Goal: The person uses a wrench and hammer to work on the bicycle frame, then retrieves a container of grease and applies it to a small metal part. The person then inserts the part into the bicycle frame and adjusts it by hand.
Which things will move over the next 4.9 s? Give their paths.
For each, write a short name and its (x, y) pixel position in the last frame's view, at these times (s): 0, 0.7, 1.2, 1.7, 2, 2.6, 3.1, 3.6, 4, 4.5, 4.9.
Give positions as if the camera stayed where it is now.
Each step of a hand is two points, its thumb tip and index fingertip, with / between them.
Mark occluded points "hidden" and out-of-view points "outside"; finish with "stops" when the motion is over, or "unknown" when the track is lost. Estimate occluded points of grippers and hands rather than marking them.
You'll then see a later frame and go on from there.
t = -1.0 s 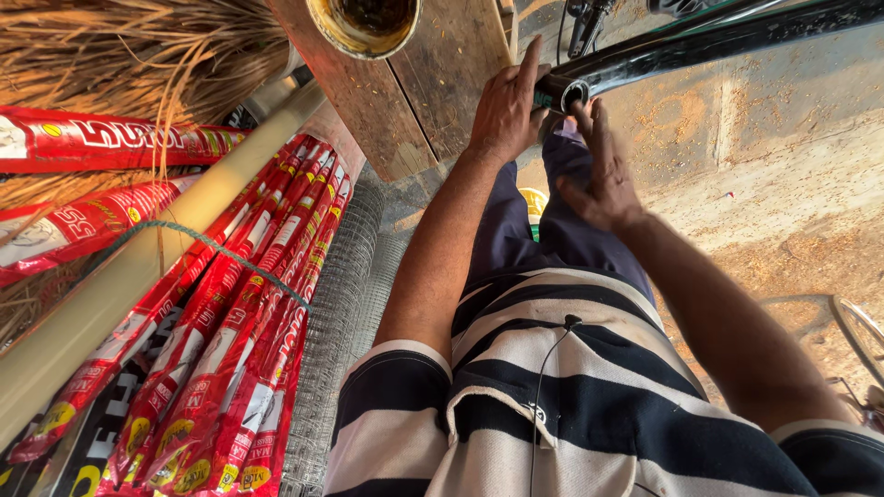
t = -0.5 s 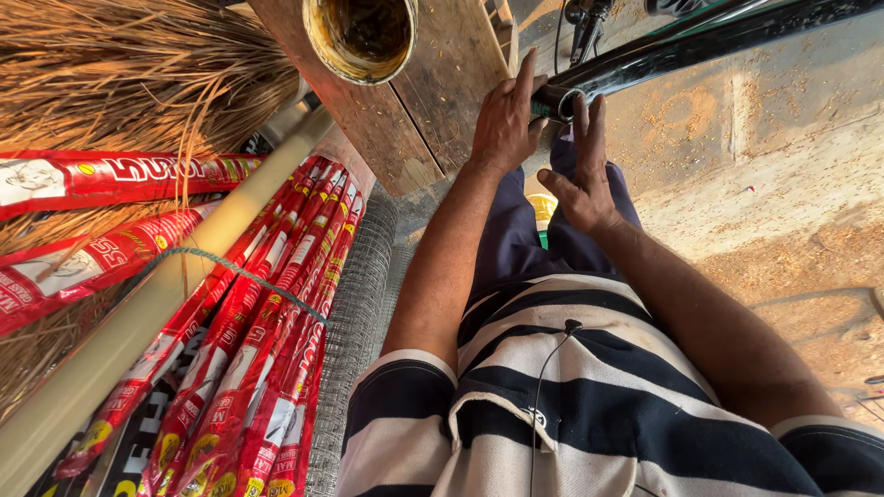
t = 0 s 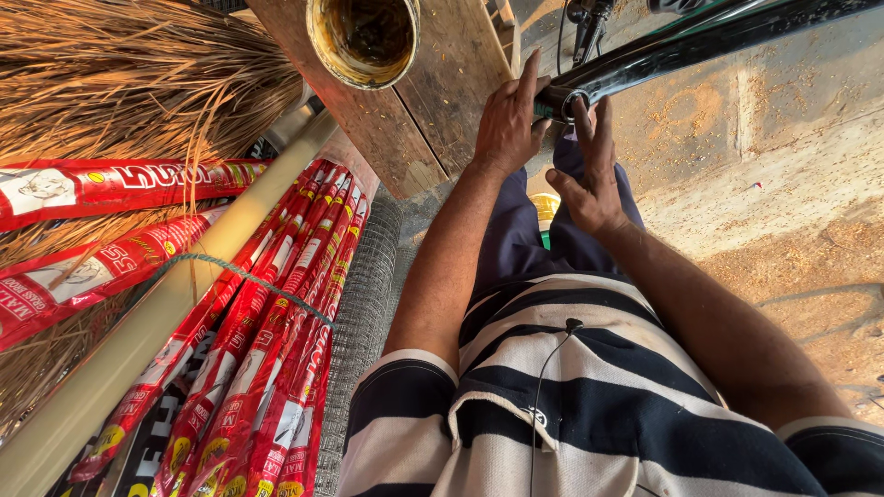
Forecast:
black bicycle frame: (663, 58) (663, 58) (660, 56) (661, 52) (669, 47) (688, 37) (761, 19) (785, 15) (788, 18) (790, 14) (779, 27)
left hand: (552, 120)/(538, 41) (553, 120)/(540, 41) (557, 117)/(542, 38) (560, 113)/(542, 35) (561, 114)/(538, 36) (560, 108)/(534, 32) (598, 82)/(551, 26) (580, 58)/(533, 17) (580, 49)/(532, 13) (572, 50)/(528, 13) (569, 49)/(524, 21)
right hand: (546, 175)/(606, 102) (569, 164)/(632, 91) (552, 160)/(597, 90) (523, 170)/(592, 93) (579, 150)/(639, 71) (625, 133)/(602, 85) (687, 100)/(633, 66) (693, 45)/(614, 47) (693, 21)/(604, 45) (700, 42)/(618, 57) (706, 10)/(606, 60)

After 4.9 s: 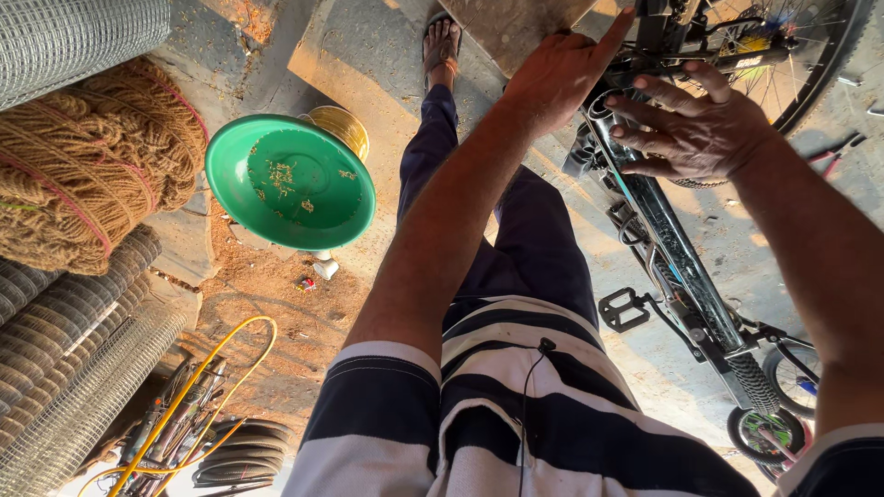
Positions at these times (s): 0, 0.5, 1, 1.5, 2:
left hand: (584, 71)/outside (571, 77)/(630, 2) (563, 79)/(628, 7) (579, 76)/outside (572, 89)/outside
right hand: (640, 171)/(606, 113) (607, 214)/(661, 131) (571, 187)/(655, 112) (572, 198)/(584, 135) (605, 162)/(727, 123)

